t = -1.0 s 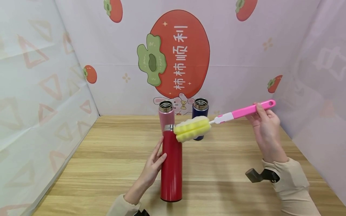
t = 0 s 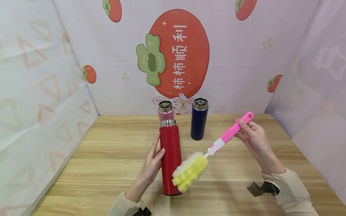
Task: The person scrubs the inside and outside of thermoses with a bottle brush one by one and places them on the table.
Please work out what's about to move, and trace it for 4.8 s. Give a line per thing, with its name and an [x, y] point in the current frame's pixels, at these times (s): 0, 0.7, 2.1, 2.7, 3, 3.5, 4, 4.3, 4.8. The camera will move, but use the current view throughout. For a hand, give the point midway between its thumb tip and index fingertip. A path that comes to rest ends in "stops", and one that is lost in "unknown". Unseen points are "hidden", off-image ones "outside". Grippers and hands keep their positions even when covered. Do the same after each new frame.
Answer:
red thermos: [170, 158] [171, 161] [171, 167] [170, 166] [168, 164] [172, 163] [173, 161] [172, 160] [172, 158]
bottle brush with pink handle and yellow sponge: [216, 147] [214, 149] [219, 121] [221, 116] [224, 116] [224, 117] [221, 128] [218, 139] [215, 151]
left hand: [162, 142] [163, 144] [165, 147] [168, 149] [165, 148] [165, 148] [165, 146] [164, 145] [164, 143]
right hand: [239, 122] [236, 122] [250, 103] [254, 102] [257, 103] [258, 103] [251, 110] [243, 116] [234, 124]

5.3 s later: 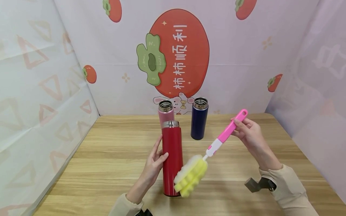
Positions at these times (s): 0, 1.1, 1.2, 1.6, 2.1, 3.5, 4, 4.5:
bottle brush with pink handle and yellow sponge: [214, 148] [219, 120] [219, 120] [220, 118] [224, 115] [217, 134] [215, 146] [214, 142]
right hand: [234, 121] [251, 103] [251, 103] [253, 102] [258, 101] [244, 112] [236, 120] [236, 116]

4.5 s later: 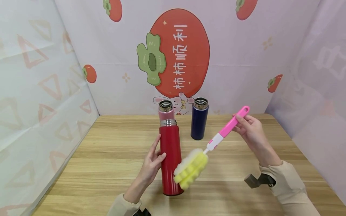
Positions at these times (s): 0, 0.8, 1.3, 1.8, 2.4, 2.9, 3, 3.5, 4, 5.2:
red thermos: [171, 158] [171, 162] [168, 159] [158, 149] [150, 143] [149, 142] [148, 142] [150, 140] [148, 137] [146, 141]
bottle brush with pink handle and yellow sponge: [215, 142] [219, 121] [224, 118] [222, 130] [216, 145] [216, 145] [216, 145] [207, 147] [199, 154] [210, 148]
left hand: [162, 145] [163, 148] [160, 146] [148, 138] [138, 134] [135, 135] [134, 134] [135, 134] [135, 134] [131, 137]
right hand: [236, 116] [250, 103] [257, 103] [254, 114] [243, 125] [242, 125] [242, 126] [231, 130] [224, 135] [236, 132]

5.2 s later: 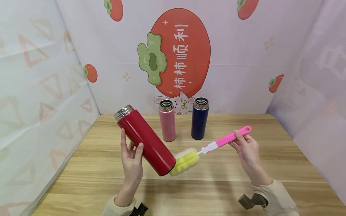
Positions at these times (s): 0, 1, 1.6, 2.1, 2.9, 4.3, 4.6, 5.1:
red thermos: [146, 141] [144, 139] [135, 134] [131, 132] [130, 131] stops
bottle brush with pink handle and yellow sponge: [210, 148] [205, 153] [231, 150] [244, 151] [242, 150] [240, 150] stops
left hand: [131, 137] [132, 136] [129, 130] [126, 127] [126, 129] [147, 140] [156, 133] [162, 121]
right hand: [236, 132] [232, 136] [262, 137] [277, 140] [274, 138] stops

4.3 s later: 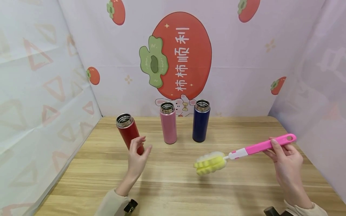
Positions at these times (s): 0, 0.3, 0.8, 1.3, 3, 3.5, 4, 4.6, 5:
pink thermos: [169, 123] [169, 123] [169, 123] [168, 124] [178, 156] [181, 164] [180, 166] stops
bottle brush with pink handle and yellow sponge: [242, 153] [241, 153] [240, 153] [241, 153] [255, 139] [245, 130] [234, 120] [207, 106] [187, 108]
left hand: [147, 142] [157, 135] [163, 123] [167, 119] [178, 151] [181, 160] stops
right hand: [275, 142] [273, 141] [274, 141] [274, 141] [294, 130] unknown

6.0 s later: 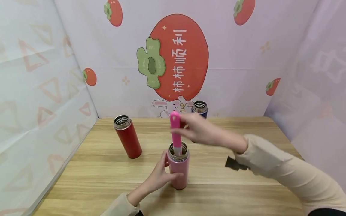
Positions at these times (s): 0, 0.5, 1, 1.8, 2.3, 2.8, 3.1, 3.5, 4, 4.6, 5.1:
pink thermos: [178, 167] [179, 166] [169, 162] [161, 164] [159, 166] [158, 167] [158, 168] [156, 168] [162, 166] stops
bottle brush with pink handle and yellow sponge: [177, 149] [183, 153] [189, 151] [196, 154] [209, 152] [217, 151] [213, 152] [204, 153] [194, 157] [196, 157] [208, 152]
left hand: [179, 163] [179, 161] [176, 161] [171, 164] [169, 166] [169, 167] [170, 168] [168, 167] [174, 166] stops
right hand: [172, 131] [183, 137] [206, 141] [229, 144] [243, 140] [251, 139] [245, 139] [235, 142] [217, 151] [228, 146] [242, 138]

